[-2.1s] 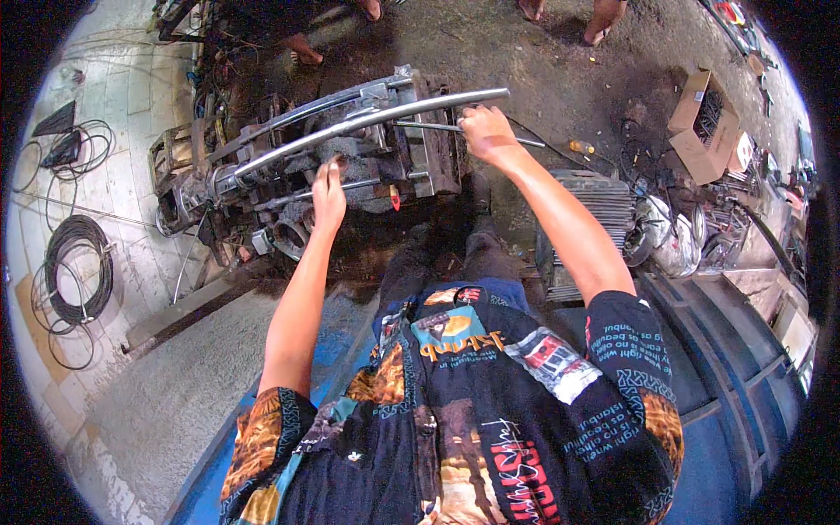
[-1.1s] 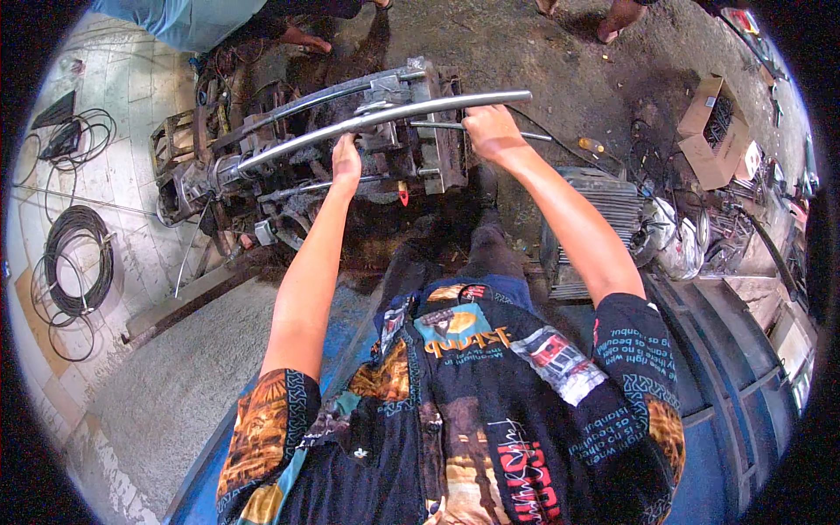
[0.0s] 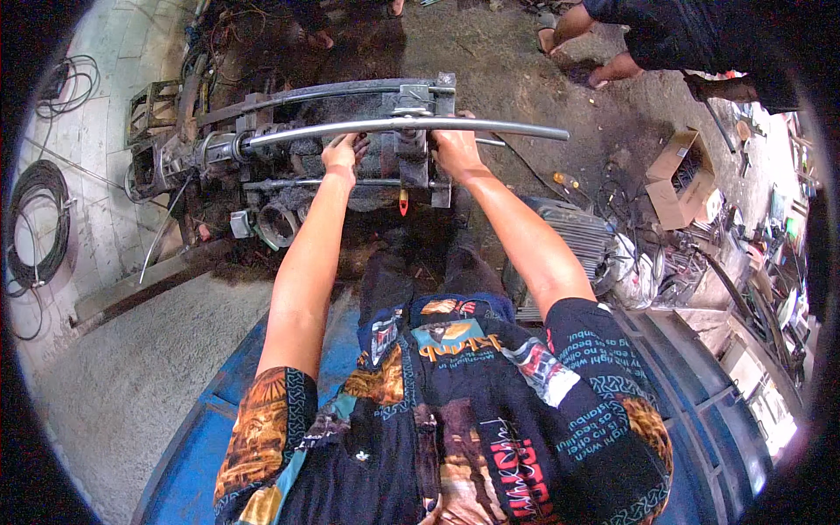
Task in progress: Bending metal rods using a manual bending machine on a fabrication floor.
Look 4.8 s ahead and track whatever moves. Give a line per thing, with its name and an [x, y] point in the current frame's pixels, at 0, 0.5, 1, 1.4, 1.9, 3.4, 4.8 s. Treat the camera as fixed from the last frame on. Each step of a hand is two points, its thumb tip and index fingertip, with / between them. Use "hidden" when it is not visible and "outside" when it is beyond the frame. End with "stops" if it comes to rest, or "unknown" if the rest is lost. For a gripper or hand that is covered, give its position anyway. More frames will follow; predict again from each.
long steel rod: [407, 123] [407, 123] [401, 120] [404, 118] [402, 117] [512, 97] [499, 94]
left hand: [356, 128]/[356, 130] [345, 132]/[347, 132] [339, 131]/[341, 132] [341, 129]/[343, 129] [338, 127]/[345, 132] [422, 151]/[405, 117] [406, 55]/[384, 60]
right hand: [438, 147]/[432, 134] [463, 163]/[464, 154] [449, 127]/[452, 105] [442, 130]/[445, 112] [442, 129]/[444, 110] [587, 73]/[583, 75] [636, 142]/[633, 153]

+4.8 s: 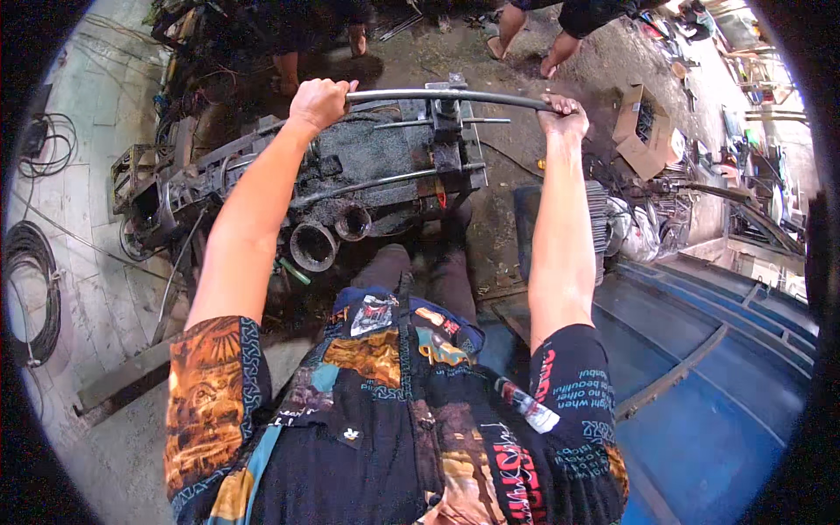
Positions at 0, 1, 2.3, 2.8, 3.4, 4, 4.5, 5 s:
long steel rod: [440, 94] [424, 105] stops
red-handled brush: [441, 194] [439, 191] [392, 163] [383, 149] [455, 202] [436, 186] stops
thin metal lever rod: [176, 269] [176, 269] [176, 269] [176, 269] [176, 269] [176, 269] [176, 269] [155, 280]
left hand: [355, 89]/[337, 99] [321, 191]/[292, 158] [330, 218]/[308, 186] [332, 222]/[311, 190] [345, 225]/[326, 192] unknown
right hand: [572, 100]/[573, 109] [451, 184]/[460, 186] [412, 185]/[418, 167] [404, 168]/[408, 148] [463, 214]/[456, 216] [444, 198]/[443, 198] [378, 195]/[382, 177] [256, 197]/[268, 184]

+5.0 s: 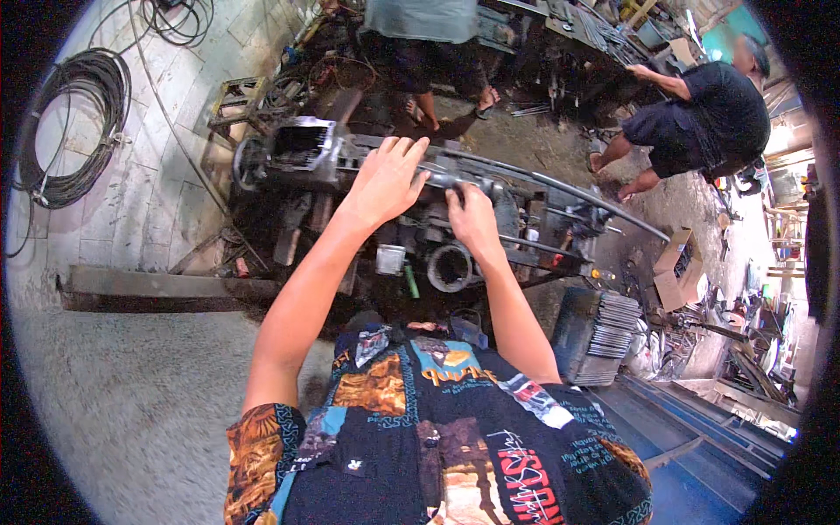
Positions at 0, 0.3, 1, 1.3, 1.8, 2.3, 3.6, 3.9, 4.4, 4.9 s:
thin metal lever rod: [362, 212] [358, 209] [313, 218] [289, 210] [289, 190] [294, 201] [296, 193] [293, 217] [347, 241] [350, 235]
dark rag: hidden hidden [292, 201] [238, 172] [249, 146] [248, 147] [250, 144] [245, 146] [266, 189] [290, 232]
left hand: [425, 176]/[423, 140] [312, 175]/[307, 159] [303, 226]/[301, 207] [251, 184]/[240, 173] [259, 157]/[245, 156] [259, 158]/[246, 156] [257, 155]/[245, 152] [254, 155]/[240, 151] [282, 206]/[265, 201] [295, 241]/[281, 232]
right hand: [452, 191]/[460, 186] [382, 200]/[395, 208] [350, 229]/[364, 222] [330, 205]/[342, 192] [327, 177]/[337, 177] [326, 185]/[330, 184] [324, 179]/[329, 181] [328, 203]/[334, 197] [384, 224]/[390, 218] [388, 223]/[394, 217]

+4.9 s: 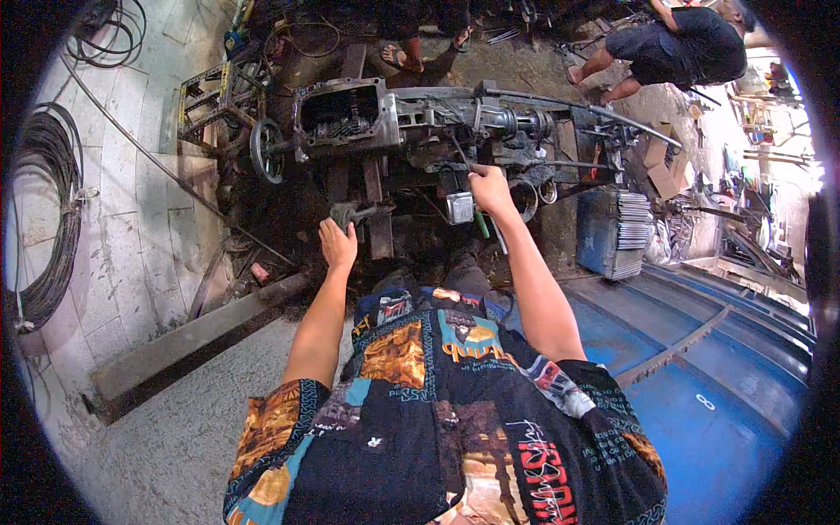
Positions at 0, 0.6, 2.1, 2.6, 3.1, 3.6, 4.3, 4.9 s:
long steel rod: [597, 109] [597, 109] [597, 109] [597, 109] [651, 130] [648, 129] [650, 128] [615, 125]
thin metal lever rod: [483, 194] [480, 177] [469, 178] stops
dark rag: [346, 214] [338, 184] [345, 176] hidden hidden hidden hidden hidden
green switch handle: [482, 224] [482, 224] [482, 224] [482, 224] [482, 224] [458, 222] [468, 216] [497, 217]
left hand: [348, 221]/[327, 218] [343, 185]/[323, 182] [385, 212]/[372, 188] [458, 204]/[450, 185] [499, 218]/[487, 204] [472, 225]/[454, 227] [472, 214]/[469, 226] [505, 93]/[493, 86]
right hand: [474, 174]/[471, 166] [474, 163]/[468, 157] [492, 157]/[488, 163] [588, 135]/[588, 129] [615, 112]/[616, 113] [616, 118]/[621, 117] [623, 129]/[628, 122] [617, 120]/[605, 118]

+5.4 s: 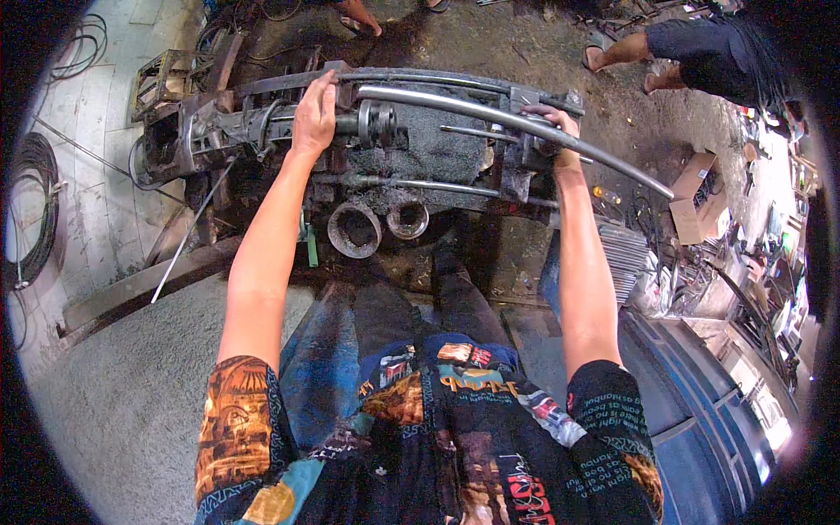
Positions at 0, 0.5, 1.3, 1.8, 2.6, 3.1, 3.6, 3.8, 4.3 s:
long steel rod: [525, 123] [486, 120] [470, 126] [465, 126] [481, 113] stops
red-handled brush: [514, 199] [514, 199] [514, 199] [514, 199] [526, 181] [532, 172] [524, 213] [484, 232] [410, 137]
sliding clamp carriage: [525, 147] [486, 142] [477, 139] [475, 137] [476, 153] stops
left hand: [333, 86]/[335, 72] [333, 86]/[329, 66] [333, 88]/[340, 68] [335, 86]/[342, 67] [331, 103]/[314, 84] [318, 241]/[295, 233] [323, 240]/[311, 228] stops
right hand: [549, 116]/[530, 110] [517, 107]/[494, 103] [508, 112]/[488, 106] [513, 114]/[493, 106] [506, 151]/[510, 144] [513, 191]/[523, 198] [523, 220]/[518, 230] [497, 249]/[491, 254] [411, 162]/[421, 149]

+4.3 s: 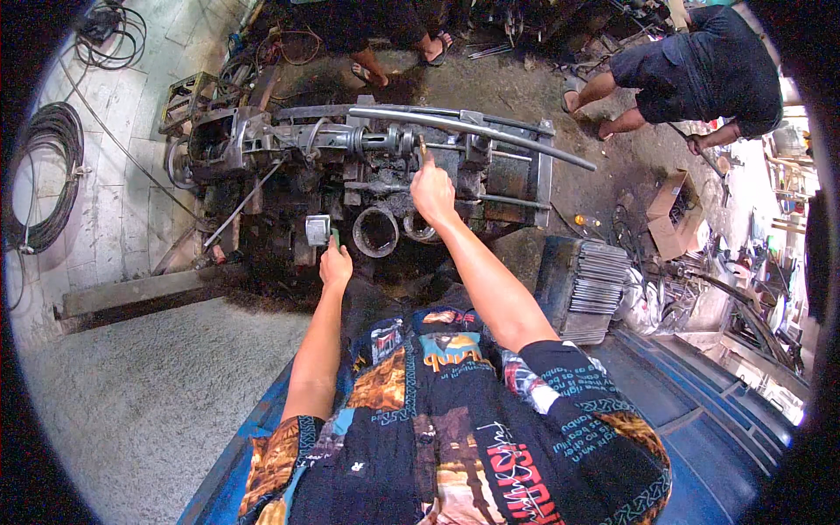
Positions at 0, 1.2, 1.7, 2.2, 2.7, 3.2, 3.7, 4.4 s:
red-handled brush: [423, 152] [423, 178] [420, 174] [502, 225] [499, 204] [507, 195] hidden hidden
right hand: [422, 172]/[429, 165] [424, 197]/[429, 189] [425, 189]/[429, 179] [503, 243]/[511, 232] [494, 224]/[506, 215] [457, 209]/[462, 206] [447, 107]/[468, 105] [432, 127]/[458, 118]

